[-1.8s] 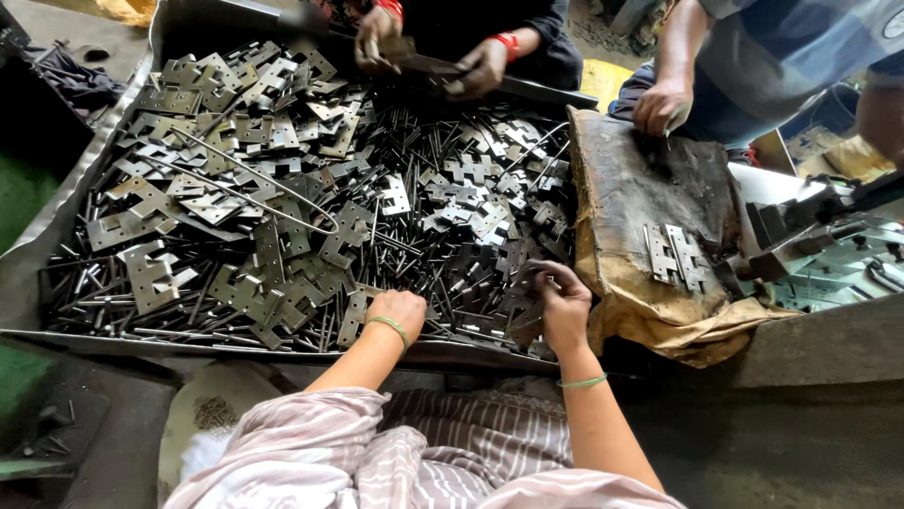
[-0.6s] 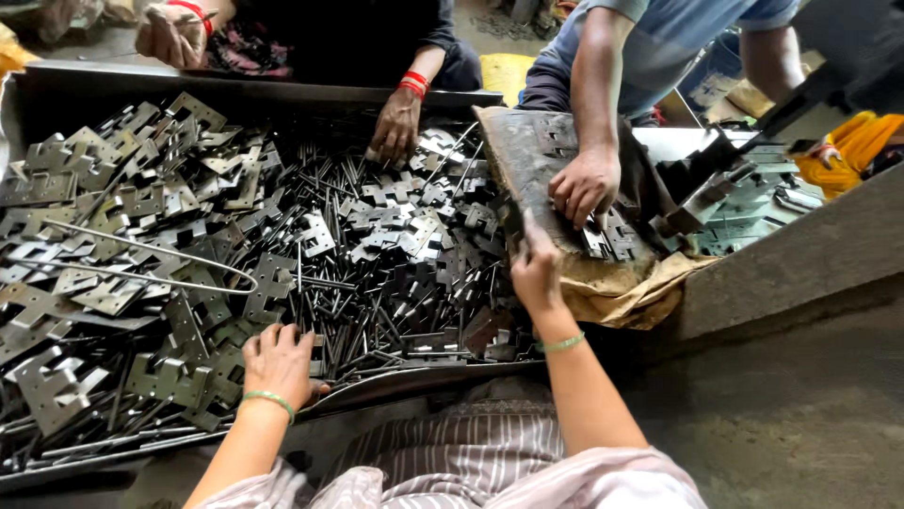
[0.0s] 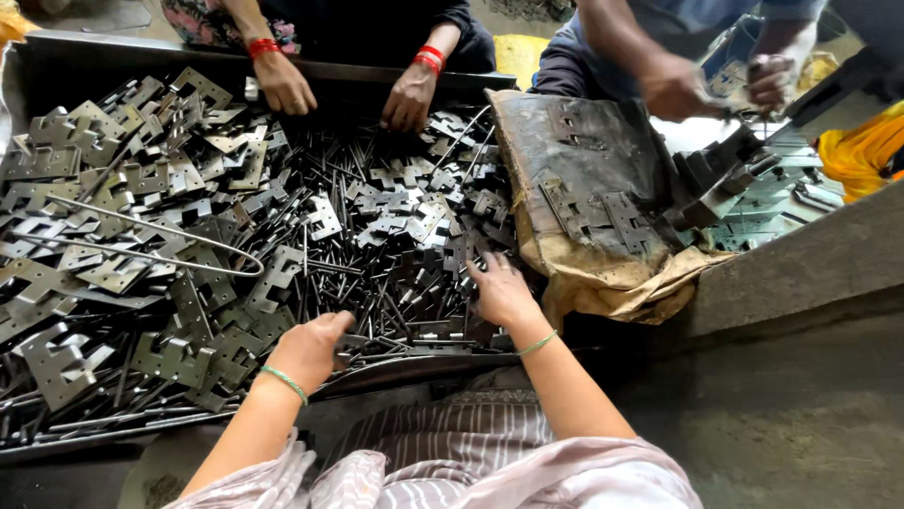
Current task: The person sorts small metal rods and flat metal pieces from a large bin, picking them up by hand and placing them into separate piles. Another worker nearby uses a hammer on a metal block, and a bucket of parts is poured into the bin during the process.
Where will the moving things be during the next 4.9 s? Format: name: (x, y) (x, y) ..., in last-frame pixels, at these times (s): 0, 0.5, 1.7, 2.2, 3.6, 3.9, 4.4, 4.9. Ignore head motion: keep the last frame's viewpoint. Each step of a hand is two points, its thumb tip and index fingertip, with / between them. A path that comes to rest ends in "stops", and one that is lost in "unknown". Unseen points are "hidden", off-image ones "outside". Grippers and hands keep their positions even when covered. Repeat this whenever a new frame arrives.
notched metal hinge leaf: (346, 344) (258, 278) (366, 349) (578, 202) (566, 210) stops
notched metal hinge leaf: (463, 254) (456, 270) (373, 351) (578, 202) (566, 210) stops
notched metal hinge leaf: hidden hidden hidden hidden (220, 357) (173, 347) (4, 442) (319, 362)
notched metal hinge leaf: hidden hidden hidden hidden (460, 250) (409, 239) hidden hidden
notched metal hinge leaf: hidden hidden hidden hidden hidden hidden (319, 277) (329, 362)
left hand: (342, 360)/(343, 324) (299, 288)/(283, 267) (344, 319)/(378, 318) (278, 346)/(240, 324) (257, 353)/(254, 343) (215, 342)/(198, 311) (145, 377)/(116, 337) (313, 318)/(345, 319)
right hand: (482, 297)/(476, 265) (477, 287)/(470, 260) (396, 361)/(384, 324) (576, 229)/(583, 206) (478, 242)/(485, 223) (406, 252)/(420, 216) (357, 270)/(337, 256) (365, 360)/(353, 331)

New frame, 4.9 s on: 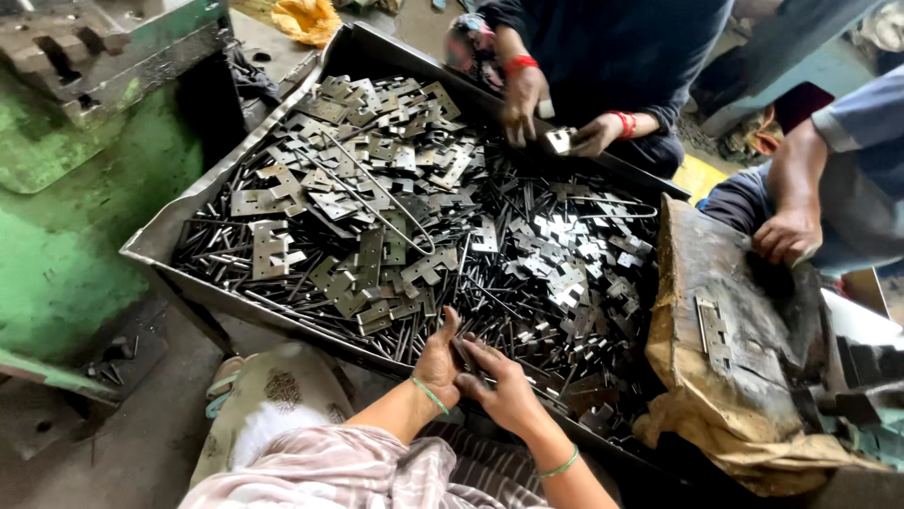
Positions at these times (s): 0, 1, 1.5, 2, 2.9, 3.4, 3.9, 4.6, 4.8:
notched metal hinge leaf: (459, 351) (754, 368) stops
notched metal hinge leaf: (466, 355) (754, 368) stops
notched metal hinge leaf: hidden (394, 298) (391, 311) (396, 312) (432, 332) (692, 323) (716, 332) stops
notched metal hinge leaf: hidden (624, 289) (564, 321) (582, 302) (460, 337) (692, 323) (716, 332) stops
notched metal hinge leaf: hidden hidden hidden hidden hidden (421, 335) (423, 340) (433, 314) (422, 321)
notched metal hinge leaf: hidden hidden hidden hidden hidden hidden hidden (595, 369) (640, 346)
left hand: (452, 314)/(472, 328) (400, 305)/(389, 301) (358, 275)/(386, 289) (402, 319)/(420, 287) (452, 335)/(454, 326) (417, 346)/(408, 328) (405, 333)/(413, 331) (441, 316)/(438, 312) (431, 299)/(439, 298)
right hand: (470, 370)/(471, 341) (608, 310)/(612, 292) (578, 317)/(571, 308) (581, 313)/(582, 291) (463, 355)/(469, 323) (677, 342)/(695, 318) (652, 337)/(643, 329) (608, 358)/(613, 349) (653, 349)/(641, 333)

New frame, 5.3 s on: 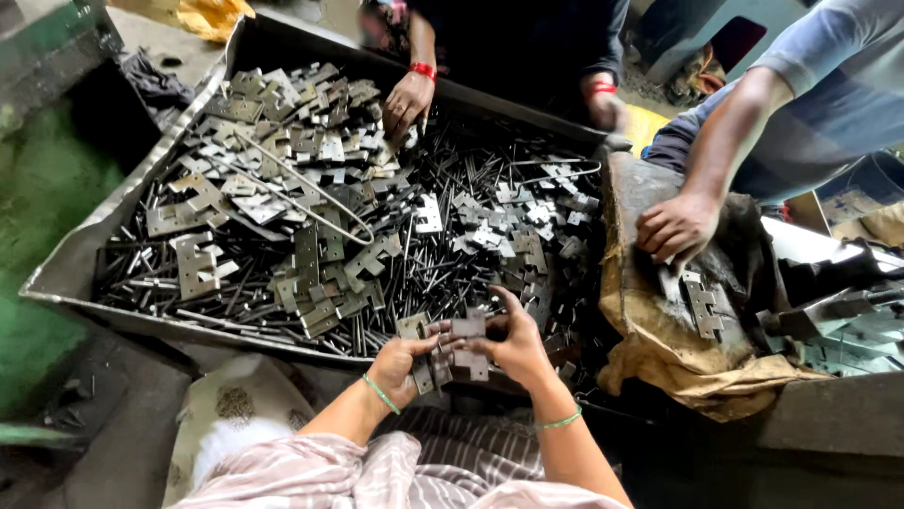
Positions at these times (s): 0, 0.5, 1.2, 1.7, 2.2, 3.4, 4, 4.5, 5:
notched metal hinge leaf: (421, 351) (421, 356) (541, 314) (678, 265) (678, 281) (678, 281) hidden hidden hidden
notched metal hinge leaf: (470, 345) (435, 352) (541, 314) (678, 265) (678, 281) (678, 281) hidden hidden hidden
notched metal hinge leaf: hidden hidden hidden (367, 272) (346, 267) (355, 286) (374, 333) (418, 332) (565, 292)
notched metal hinge leaf: hidden hidden hidden hidden (539, 293) (532, 297) (525, 308) (424, 341) (565, 292)
left hand: (436, 335)/(451, 321) (420, 317)/(451, 320) (323, 290)/(300, 249) (366, 272)/(364, 263) (295, 233)/(319, 222) (378, 287)/(376, 286) (388, 311)/(404, 306) (392, 310)/(440, 312) (389, 320)/(370, 272)
right hand: (472, 342)/(487, 291) (464, 374)/(437, 363) (557, 325)/(555, 301) (664, 289)/(669, 256) (522, 321)/(529, 305) (524, 321)/(546, 286) (527, 337)/(508, 315) (436, 380)/(431, 339) (564, 319)/(562, 291)

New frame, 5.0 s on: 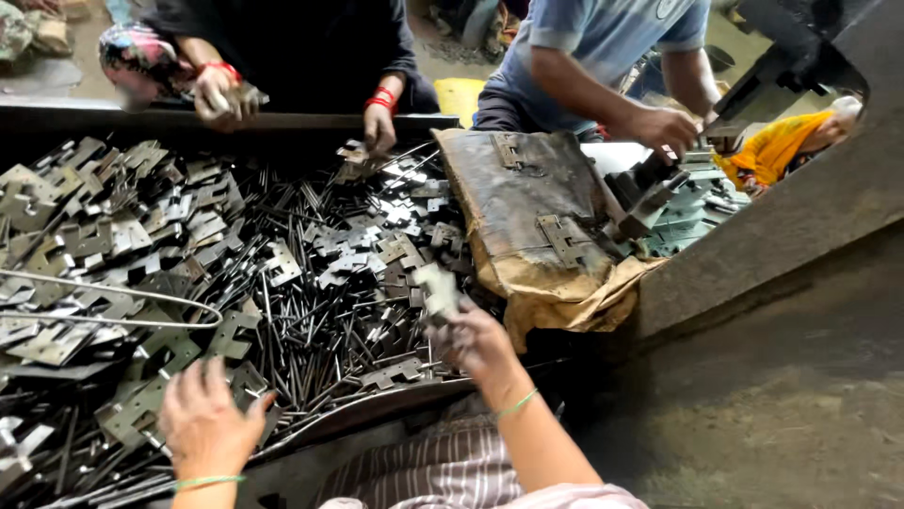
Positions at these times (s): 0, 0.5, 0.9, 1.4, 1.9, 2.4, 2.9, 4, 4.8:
notched metal hinge leaf: (438, 294) (519, 231) (524, 242) stops
notched metal hinge leaf: (438, 294) (519, 231) (524, 242) stops
notched metal hinge leaf: (249, 389) (246, 398) (209, 406) (336, 377) (325, 366) (313, 354) (340, 407) (524, 240) (524, 240)
notched metal hinge leaf: hidden hidden (443, 306) (437, 310) (453, 345) (445, 351) (349, 402) (524, 240) (524, 240)
notched metal hinge leaf: hidden hidden hidden hidden hidden hidden hidden (222, 385) (266, 352)
left hand: (279, 400)/(233, 362) (266, 412)/(240, 377) (193, 392)/(197, 368) (338, 392)/(321, 384) (331, 402)/(331, 395) (308, 371)/(308, 359) (320, 371)/(343, 367) (190, 379)/(195, 362) (287, 370)/(276, 342)
right hand: (450, 317)/(440, 290) (504, 244)/(516, 224) (451, 346)/(442, 311) (450, 307)/(452, 301) (454, 348)/(449, 334) (442, 360)/(435, 340) (371, 411)/(354, 366) (487, 274)/(482, 260) (394, 389)/(377, 377)

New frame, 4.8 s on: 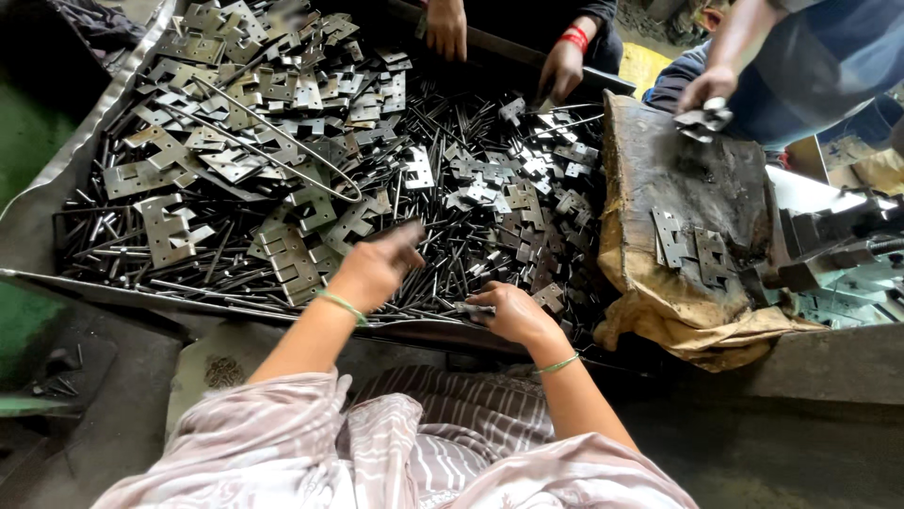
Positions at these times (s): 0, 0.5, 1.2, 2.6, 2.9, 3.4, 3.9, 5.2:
notched metal hinge leaf: (401, 238) (420, 267) (340, 277) (681, 228) (689, 242) (689, 242) hidden hidden
notched metal hinge leaf: (475, 310) (472, 308) (528, 256) (681, 228) (689, 242) (689, 242) hidden hidden
notched metal hinge leaf: hidden hidden hidden (364, 233) (370, 218) (391, 277) (382, 296) (410, 306)
notched metal hinge leaf: hidden hidden hidden hidden hidden (498, 262) (494, 286) (533, 296)
left hand: (406, 261)/(405, 233) (421, 280)/(414, 272) (348, 254)/(355, 248) (345, 249)/(354, 233) (317, 214)/(318, 212) (391, 286)/(382, 271) (361, 294)/(365, 296) (418, 291)/(439, 282)
right hand: (480, 320)/(468, 304) (494, 321)/(459, 303) (531, 259)/(532, 238) (669, 247)/(685, 216) (591, 251)/(596, 225) (506, 293)/(476, 265) (512, 292)/(495, 277) (529, 305)/(520, 292)

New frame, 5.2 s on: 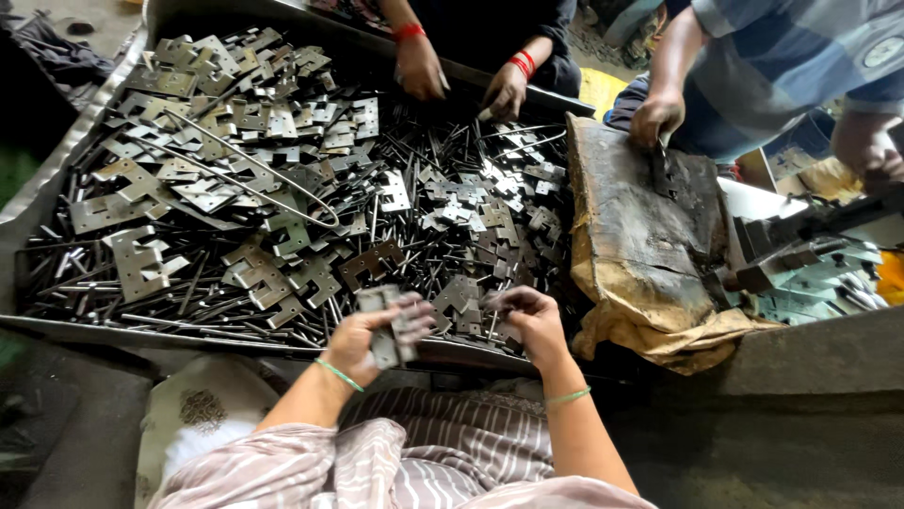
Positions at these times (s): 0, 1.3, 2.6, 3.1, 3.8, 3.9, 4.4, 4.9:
notched metal hinge leaf: (384, 325) (670, 259) (670, 259) hidden hidden hidden hidden hidden
notched metal hinge leaf: (500, 307) (670, 259) (670, 259) hidden hidden hidden hidden hidden
notched metal hinge leaf: hidden (382, 271) (328, 297) (466, 286) (638, 248) stops
notched metal hinge leaf: hidden (504, 267) (483, 292) (466, 286) (638, 248) stops
notched metal hinge leaf: hidden hidden hidden (267, 299) (282, 289) (279, 286) (316, 262) (328, 314)
notched metal hinge leaf: hidden hidden hidden hidden hidden (480, 270) (511, 254) (472, 256)
left hand: (393, 309)/(414, 299) (365, 274)/(367, 265) (329, 265)/(340, 262) (416, 314)/(404, 287) (292, 320)/(292, 290) (302, 315)/(301, 292) (288, 255)/(296, 253) (294, 262)/(335, 259)
right hand: (503, 317)/(494, 305) (512, 284)/(509, 255) (489, 303)/(493, 277) (493, 297)/(489, 275) (516, 284)/(501, 240) (487, 316)/(456, 256) (515, 274)/(525, 259) (478, 267)/(460, 245)

